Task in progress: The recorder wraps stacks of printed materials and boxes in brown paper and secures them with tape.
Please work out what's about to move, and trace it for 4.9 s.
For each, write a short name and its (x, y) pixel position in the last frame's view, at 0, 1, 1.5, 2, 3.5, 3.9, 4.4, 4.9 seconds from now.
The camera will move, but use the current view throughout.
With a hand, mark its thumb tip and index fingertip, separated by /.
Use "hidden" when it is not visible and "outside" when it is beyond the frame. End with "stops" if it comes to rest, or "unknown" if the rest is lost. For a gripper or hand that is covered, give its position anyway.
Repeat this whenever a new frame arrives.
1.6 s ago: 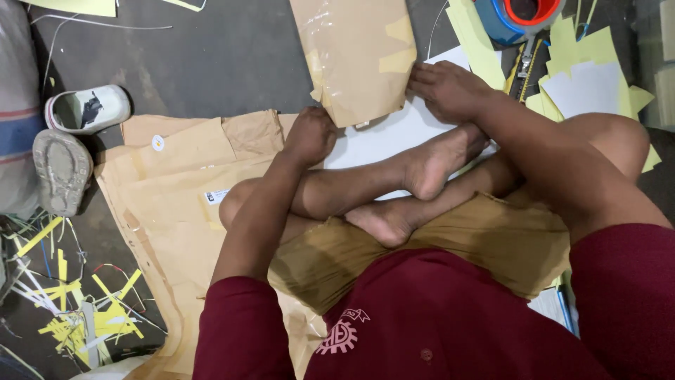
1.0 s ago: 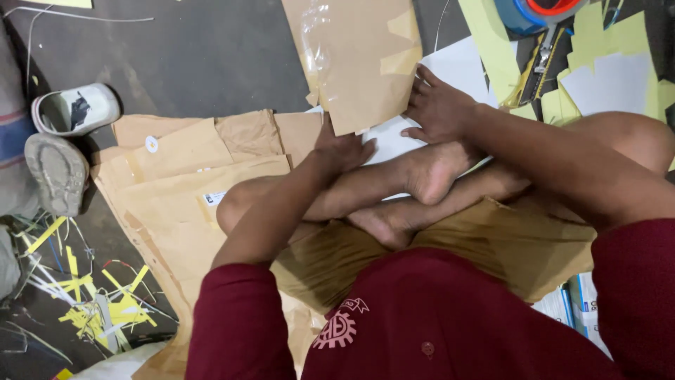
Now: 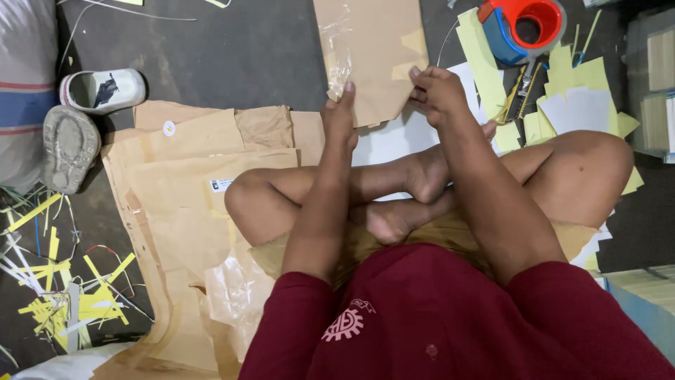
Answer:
left hand: (350, 84)/(353, 87) (335, 75)/(350, 88) (351, 85)/(359, 86) (358, 105)/(359, 99) (361, 94)/(363, 99) (352, 95)/(348, 99) (352, 87)/(355, 93) (346, 90)/(349, 93)
right hand: (412, 69)/(417, 79) (426, 49)/(427, 75) (416, 69)/(422, 78) (417, 72)/(423, 76) (412, 79)/(418, 78) (412, 82)/(422, 80) (413, 73)/(411, 81) (420, 66)/(421, 79)

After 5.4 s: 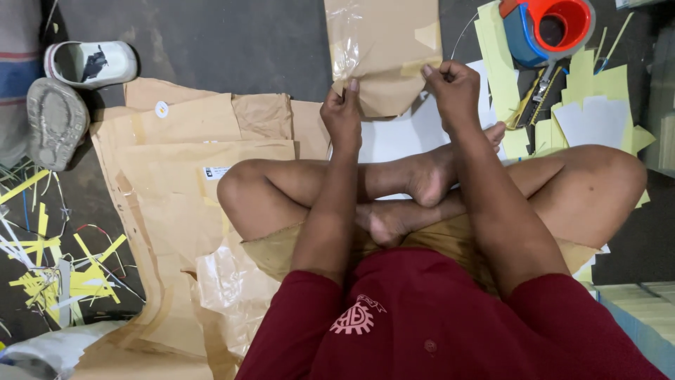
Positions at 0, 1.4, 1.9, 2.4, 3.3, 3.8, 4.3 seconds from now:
brown paper-wrapped package: (383, 40) (379, 49) (385, 43) (393, 50) (381, 39) (375, 47) (375, 57)
left hand: (355, 82)/(356, 85) (362, 84)/(354, 96) (377, 77)/(377, 19) unknown
right hand: (425, 69)/(429, 81) (398, 86)/(392, 47) (398, 79)/(394, 43) (411, 82)/(412, 49) (379, 81)/(384, 26) (386, 63)/(382, 29) (396, 65)/(383, 32)

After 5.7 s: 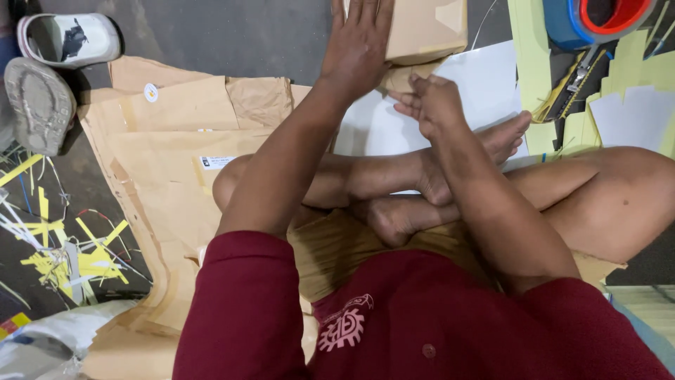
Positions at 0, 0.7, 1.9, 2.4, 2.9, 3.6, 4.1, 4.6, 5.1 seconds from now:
brown paper-wrapped package: (407, 26) (404, 14) outside (399, 9) (396, 10) (400, 18) (398, 11) (403, 14) (397, 16)
red and blue tape dispenser: (597, 17) (597, 17) (430, 135) (402, 119) (397, 108) (407, 119) (403, 99) (411, 98) (482, 15)
left hand: (382, 55)/outside (378, 38)/outside (380, 56)/outside (376, 44)/outside (375, 48)/outside (372, 45)/(386, 1) (377, 55)/(385, 0) (373, 50)/outside (397, 61)/(383, 1)
right hand: (412, 76)/(407, 76) (427, 69)/(406, 56) (445, 135)/(434, 116) (403, 116)/(394, 106) (398, 104)/(386, 90) (409, 111)/(392, 106) (399, 120)/(388, 92) (415, 95)/(395, 85) (496, 0)/outside

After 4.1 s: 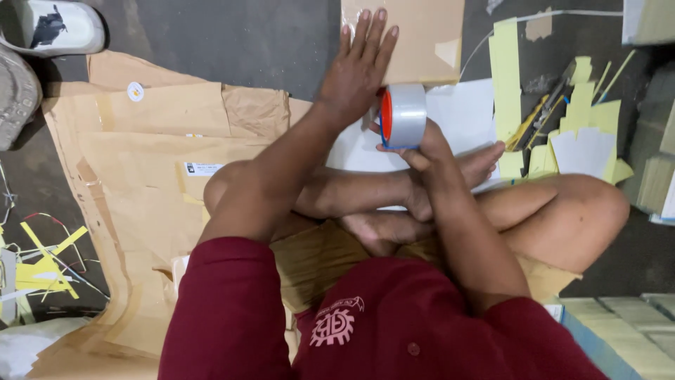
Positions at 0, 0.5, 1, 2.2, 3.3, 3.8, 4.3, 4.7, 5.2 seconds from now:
brown paper-wrapped package: (404, 37) (408, 41) (404, 42) (414, 48) (414, 48) (410, 31) (410, 20) outside outside
red and blue tape dispenser: (402, 117) (412, 117) (485, 53) (420, 212) (444, 113) (524, 67) (521, 62) outside (582, 1)
left hand: (378, 75)/(392, 26) (374, 70)/(395, 25) (397, 83)/(390, 27) (351, 153)/(355, 155) (386, 47)/(381, 9) (412, 91)/(407, 11) (414, 88)/(411, 13) (416, 77)/(411, 3) (413, 73)/(403, 1)
right hand: (397, 137)/(387, 110) (417, 115)/(397, 104) (500, 39)/(509, 10) (424, 242)/(409, 174) (442, 148)/(414, 115) (511, 109)/(487, 81) (473, 96)/(487, 53) (525, 17)/outside (469, 53)/(468, 41)

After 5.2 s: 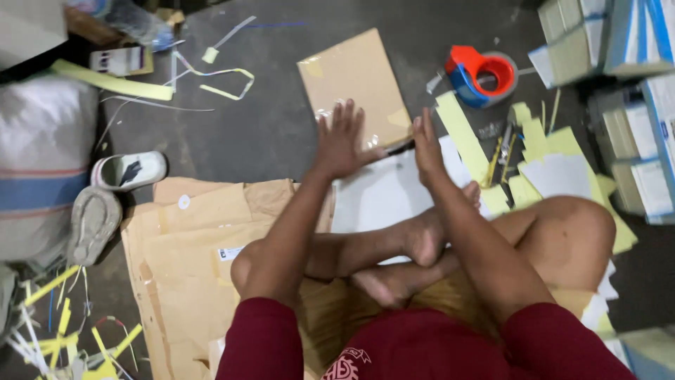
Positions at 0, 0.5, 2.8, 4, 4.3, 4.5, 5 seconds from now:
brown paper-wrapped package: (354, 93) (352, 108) (356, 103) stops
left hand: (375, 150)/(354, 108) (297, 96)/(282, 107) (401, 200)/(396, 189) (384, 226)/(384, 228) (385, 229)/(386, 227) (386, 227)/(387, 223) (382, 223)/(382, 219)
right hand: (417, 128)/(418, 121) (379, 127)/(385, 135) unknown

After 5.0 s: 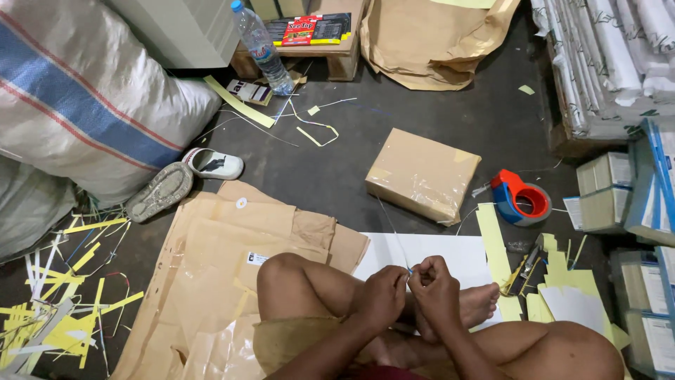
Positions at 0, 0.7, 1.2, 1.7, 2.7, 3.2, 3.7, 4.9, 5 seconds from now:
printed Gisentro label: (395, 239) (387, 264) (322, 230) (386, 236) (424, 226) (435, 247) (424, 172) (418, 186) (419, 186)
yellow label backing sheet: (395, 239) (424, 264) (415, 265) (419, 268) stops
left hand: (405, 277)/(405, 275) (362, 259)/(363, 261) (312, 244)/(313, 243) (331, 238)/(320, 229) (382, 226)/(357, 189) (401, 229)/(398, 222) (363, 160)/(362, 157) (370, 176)/(361, 170) (370, 176)/(362, 170)
right hand: (413, 271)/(421, 269) (445, 258)/(450, 249) (435, 254)/(439, 234) (425, 241)/(428, 228) (463, 223)/(459, 212) (454, 248)/(467, 192) (472, 200)/(473, 202) (457, 208)/(473, 207) (457, 209)/(473, 208)

